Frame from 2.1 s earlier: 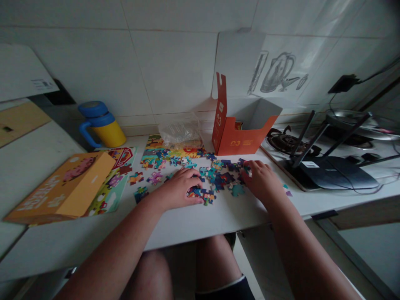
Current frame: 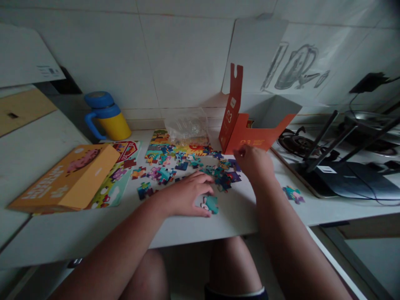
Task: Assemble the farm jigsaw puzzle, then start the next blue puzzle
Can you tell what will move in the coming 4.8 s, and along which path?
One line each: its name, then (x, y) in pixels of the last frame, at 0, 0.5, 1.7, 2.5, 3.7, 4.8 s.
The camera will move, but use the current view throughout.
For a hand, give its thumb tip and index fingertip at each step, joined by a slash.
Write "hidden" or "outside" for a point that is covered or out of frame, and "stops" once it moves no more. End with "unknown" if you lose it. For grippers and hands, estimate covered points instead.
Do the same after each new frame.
teal puzzle piece with white patch: (209, 204) (204, 197) stops
teal puzzle piece with rabbit ears: hidden hidden (189, 169) (188, 168) (191, 195) (192, 199)
left hand: (210, 220)/(215, 199) (203, 187)/(204, 175) (190, 167)/(195, 162) (187, 168)/(191, 165) (196, 194)/(187, 192) (194, 202)/(187, 191)

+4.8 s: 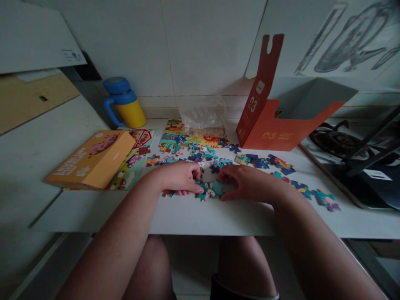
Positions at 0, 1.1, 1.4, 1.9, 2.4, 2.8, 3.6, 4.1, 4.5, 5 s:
purple and teal rabbit puzzle piece: hidden hidden hidden (214, 167) (215, 166) (214, 172) (222, 206) stops
left hand: (206, 194)/(199, 182) (200, 164)/(195, 157) (200, 168)/(198, 159) (200, 172)/(195, 162) (201, 174)/(196, 161) (212, 173)/(209, 169) (209, 191)/(211, 190) stops
right hand: (222, 199)/(220, 184) (216, 197)/(209, 192) (219, 181)/(212, 182) (220, 174)/(217, 175) (221, 171)/(217, 167) (215, 176)/(222, 182) (218, 199)/(239, 210) (217, 197)/(237, 207) (216, 195)/(235, 204) (214, 192)/(233, 201)

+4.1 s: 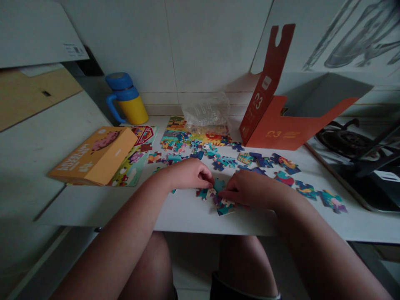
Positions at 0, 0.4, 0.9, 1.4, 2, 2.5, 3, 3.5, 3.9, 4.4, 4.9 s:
left hand: (210, 188)/(213, 188) (210, 189)/(213, 189) (210, 188)/(212, 188) (210, 188)/(212, 188) (209, 188)/(212, 188) (209, 188)/(211, 188) (209, 188)/(211, 188) (209, 187)/(211, 188) (210, 182)/(210, 183) (199, 168)/(200, 168) (201, 169)/(201, 170)
right hand: (219, 195)/(239, 206) (218, 193)/(237, 203) (216, 190)/(235, 200) (226, 207)/(236, 203) (227, 219)/(222, 201) (226, 217)/(221, 197) (227, 217)/(222, 203) (226, 217)/(218, 203) (226, 204)/(221, 199) (202, 150)/(214, 145) (210, 140)/(213, 139)

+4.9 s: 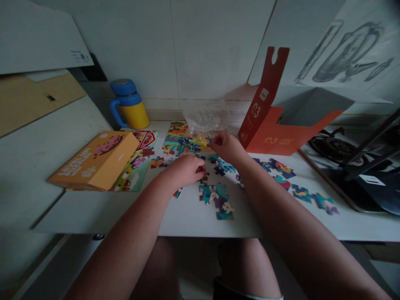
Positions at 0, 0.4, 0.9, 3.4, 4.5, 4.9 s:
teal and white puzzle piece: (211, 142) (243, 194) (236, 205) (239, 207) stops
left hand: (203, 174)/(203, 174) (214, 187)/(212, 186) (215, 195)/(214, 189) (129, 268)/(128, 280) (121, 279)/outside (127, 260)/(122, 275)
right hand: (212, 145)/(214, 144) (242, 191)/(239, 182) (239, 205)/(240, 199) (324, 213)/(326, 202) (170, 276)/(173, 288) (201, 218)/(204, 225)

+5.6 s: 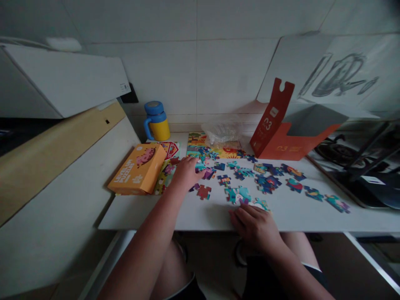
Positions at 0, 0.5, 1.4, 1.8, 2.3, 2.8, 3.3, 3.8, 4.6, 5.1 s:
purple puzzle piece: (209, 173) (209, 173) (205, 173) (206, 173) (202, 173) (197, 189) (190, 210) (183, 204) (188, 202) (188, 202)
left hand: (204, 170)/(200, 162) (177, 192)/(175, 187) (211, 176)/(210, 172) (210, 176)/(209, 172) (208, 172)/(206, 171) (206, 173)/(210, 171) (185, 222)/(190, 213) (172, 211)/(182, 201) (249, 219)/(255, 207) (248, 218)/(254, 208)
right hand: (234, 213)/(239, 223) (239, 219)/(245, 230) (273, 170)/(279, 164) (297, 176)/(304, 167) (261, 176)/(259, 172) (246, 178)/(246, 169) (252, 179)/(248, 180) (284, 195)/(277, 190) (258, 194)/(254, 181) (289, 207)/(280, 193)

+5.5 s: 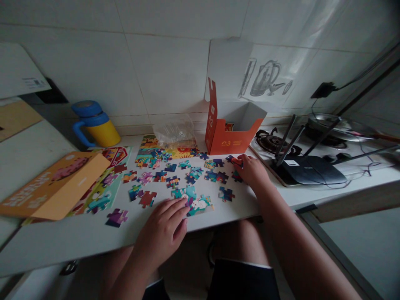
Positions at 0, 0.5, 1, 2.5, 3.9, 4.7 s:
green and orange puzzle piece: hidden hidden hidden (142, 163) (144, 162) (127, 196)
left hand: (184, 219)/(192, 209) (183, 218)/(192, 209) (183, 220)/(191, 211) outside/(86, 291) (147, 168)/(142, 161) (130, 202)/(126, 203)
right hand: (236, 164)/(239, 159) (227, 168)/(226, 166) (223, 185)/(220, 178) (219, 181)/(218, 180) stops

